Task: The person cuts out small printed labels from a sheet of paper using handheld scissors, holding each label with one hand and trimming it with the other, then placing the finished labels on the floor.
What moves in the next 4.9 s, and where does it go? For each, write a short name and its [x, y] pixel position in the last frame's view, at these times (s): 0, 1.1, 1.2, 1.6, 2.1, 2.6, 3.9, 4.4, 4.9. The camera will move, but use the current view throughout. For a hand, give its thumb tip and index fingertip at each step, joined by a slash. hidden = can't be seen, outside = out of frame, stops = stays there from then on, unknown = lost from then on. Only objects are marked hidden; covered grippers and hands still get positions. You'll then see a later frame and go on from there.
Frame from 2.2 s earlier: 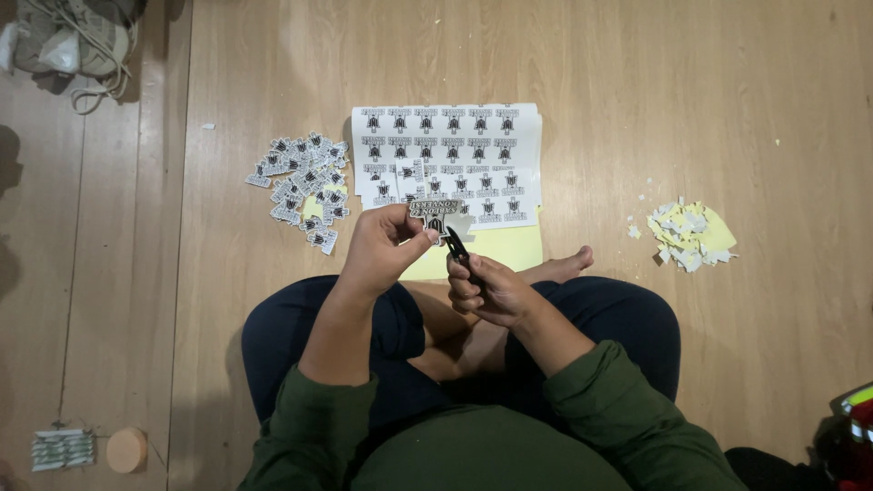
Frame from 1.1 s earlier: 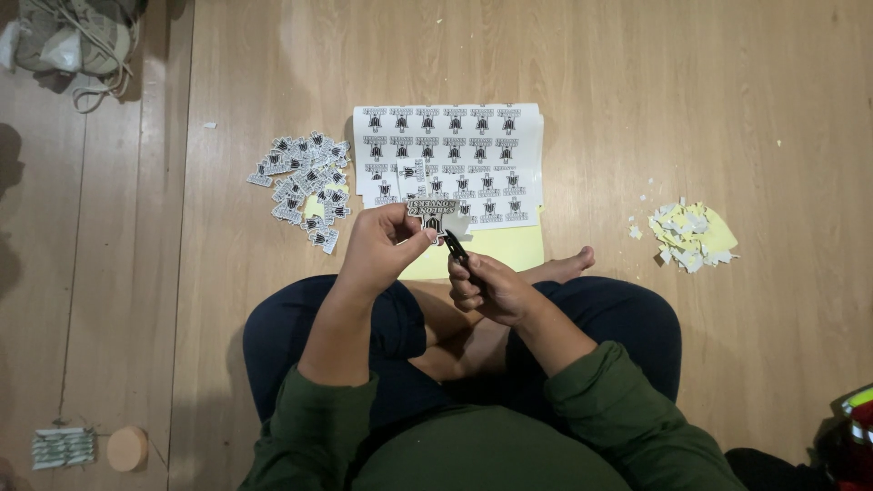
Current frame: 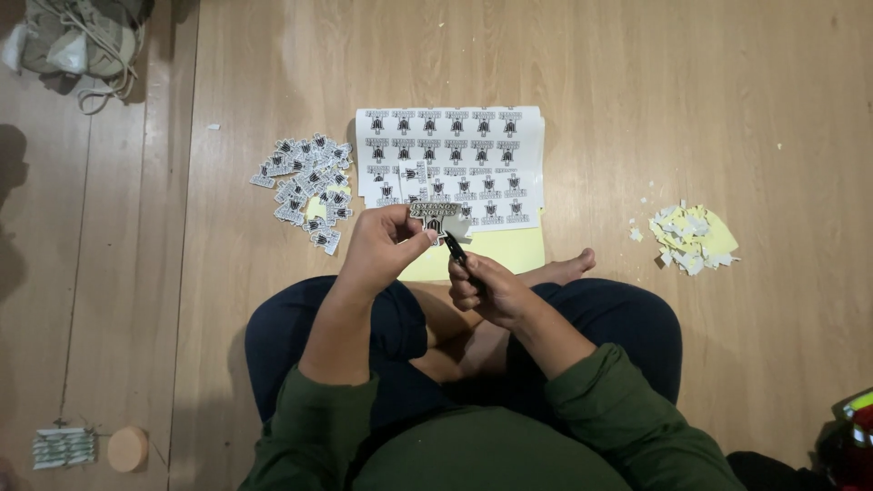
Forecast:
black handheld snip scissors: [460, 255] [460, 254] [460, 254] [466, 247] [470, 245] [473, 243] [470, 243] [476, 243] [477, 247]
small black-and-white printed label: [434, 218] [435, 218] [435, 219] [441, 213] [445, 211] [449, 210] [449, 213] [459, 213] [461, 214]
left hand: [432, 238]/[420, 243] [433, 239]/[422, 245] [433, 240]/[422, 246] [444, 230]/[430, 237] [452, 230]/[436, 240] [457, 229]/[441, 239] [453, 233]/[440, 243] [462, 234]/[449, 246] [471, 232]/[460, 243]
right hand: [470, 255]/[468, 273] [472, 255]/[468, 273] [473, 255]/[469, 274] [479, 249]/[474, 266] [481, 245]/[474, 264] [487, 245]/[478, 263] stops

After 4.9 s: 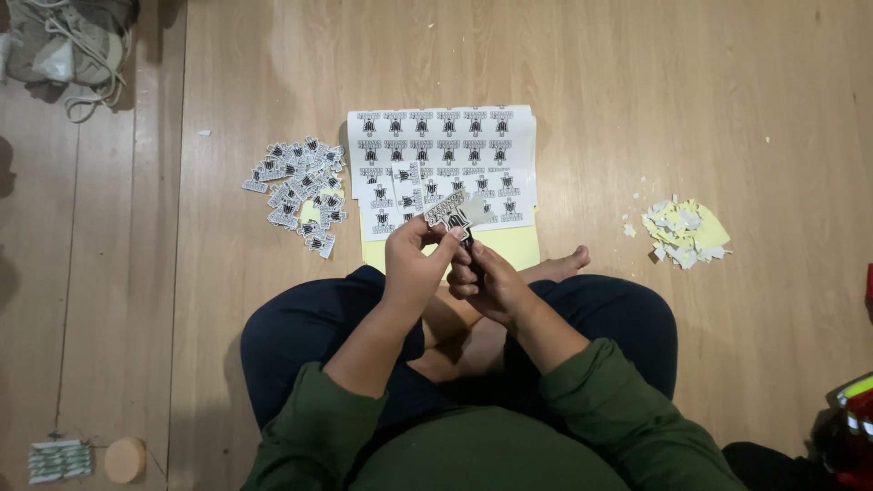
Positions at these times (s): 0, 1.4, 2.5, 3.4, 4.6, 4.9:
small black-and-white printed label: [452, 214] [464, 228] [454, 229] [441, 237] stops
left hand: [462, 232]/[451, 243] [456, 226]/[443, 233] [444, 228]/[432, 230] [436, 236]/[431, 240] stops

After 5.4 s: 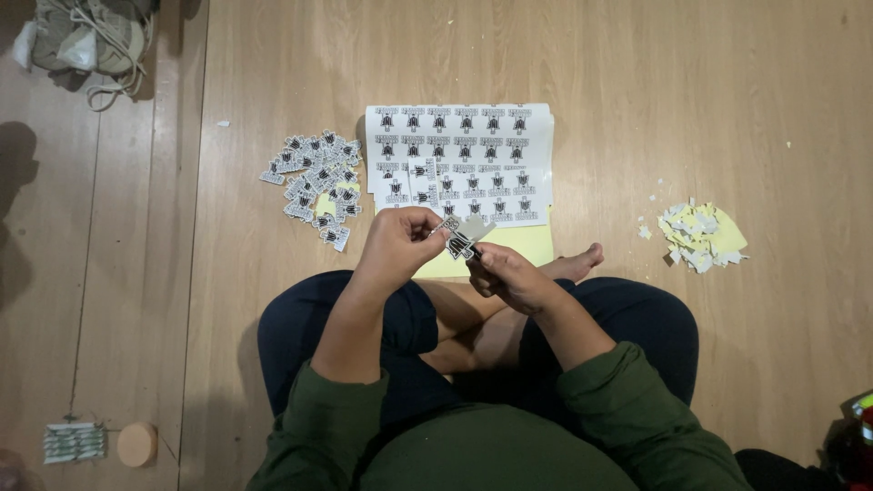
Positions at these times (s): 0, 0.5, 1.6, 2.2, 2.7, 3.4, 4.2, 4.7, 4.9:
small black-and-white printed label: [457, 239] [459, 239] [477, 232] stops
left hand: [447, 236]/[446, 242] [450, 235]/[450, 242] [466, 231]/[457, 236] [473, 236]/[456, 251] stops
right hand: [483, 253]/[477, 269] [484, 252]/[477, 267] [495, 247]/[486, 259] [497, 244]/[495, 262] [496, 244]/[493, 258] [499, 240]/[490, 260] stops

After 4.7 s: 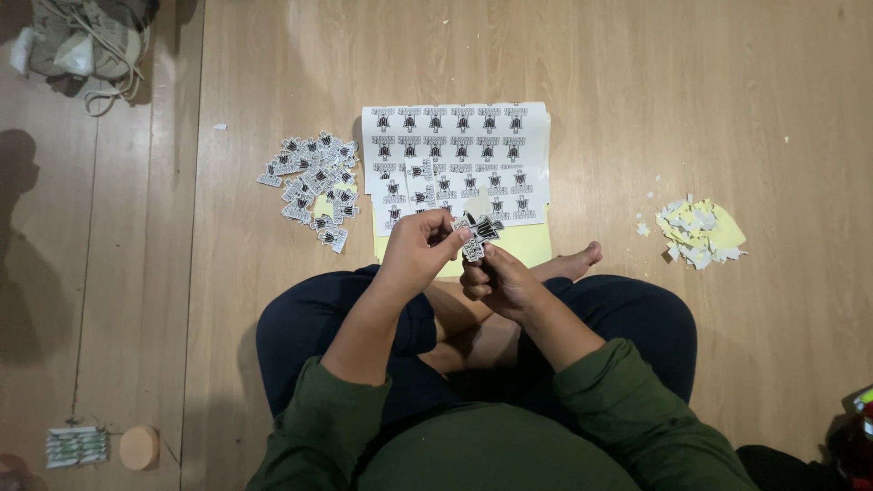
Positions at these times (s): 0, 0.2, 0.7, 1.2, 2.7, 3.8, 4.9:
black handheld snip scissors: [484, 254] [484, 253] [483, 253] [484, 253] [496, 219] [476, 243] [477, 244]
left hand: [467, 232]/[455, 249] [466, 232]/[454, 249] [465, 234]/[454, 249] [464, 235]/[454, 251] [468, 231]/[457, 227] [450, 219]/[441, 233] [455, 218]/[448, 242]
right hand: [490, 244]/[485, 261] [490, 243]/[484, 261] [491, 245]/[483, 264] [488, 245]/[481, 259] [504, 215]/[484, 226] [483, 237]/[468, 249] [481, 242]/[477, 257]

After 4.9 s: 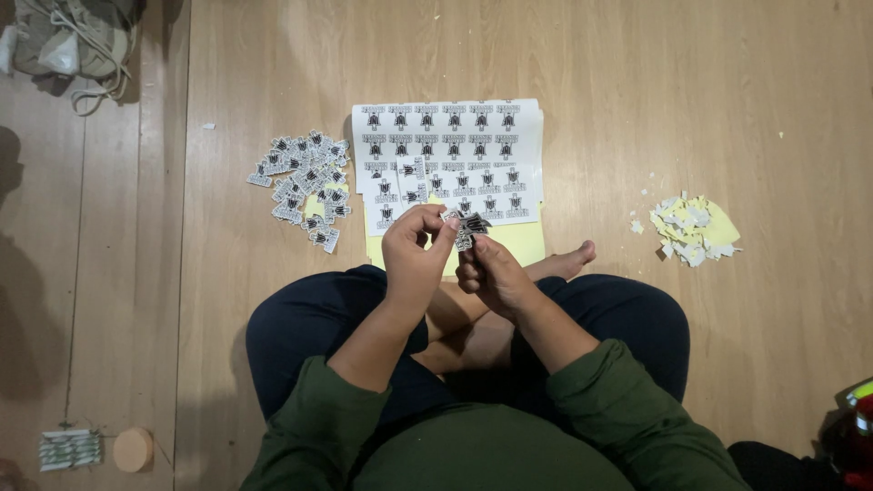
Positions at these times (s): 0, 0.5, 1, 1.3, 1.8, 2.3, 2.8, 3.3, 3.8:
small black-and-white printed label: [467, 228] [468, 228] [468, 229] [470, 228] [470, 228] [439, 231] stops
left hand: [452, 218]/[445, 243] [456, 222]/[445, 244] [458, 222]/[446, 240] [460, 223]/[450, 239] [458, 218]/[451, 235] [444, 211]/[437, 219] [442, 211]/[432, 226] stops

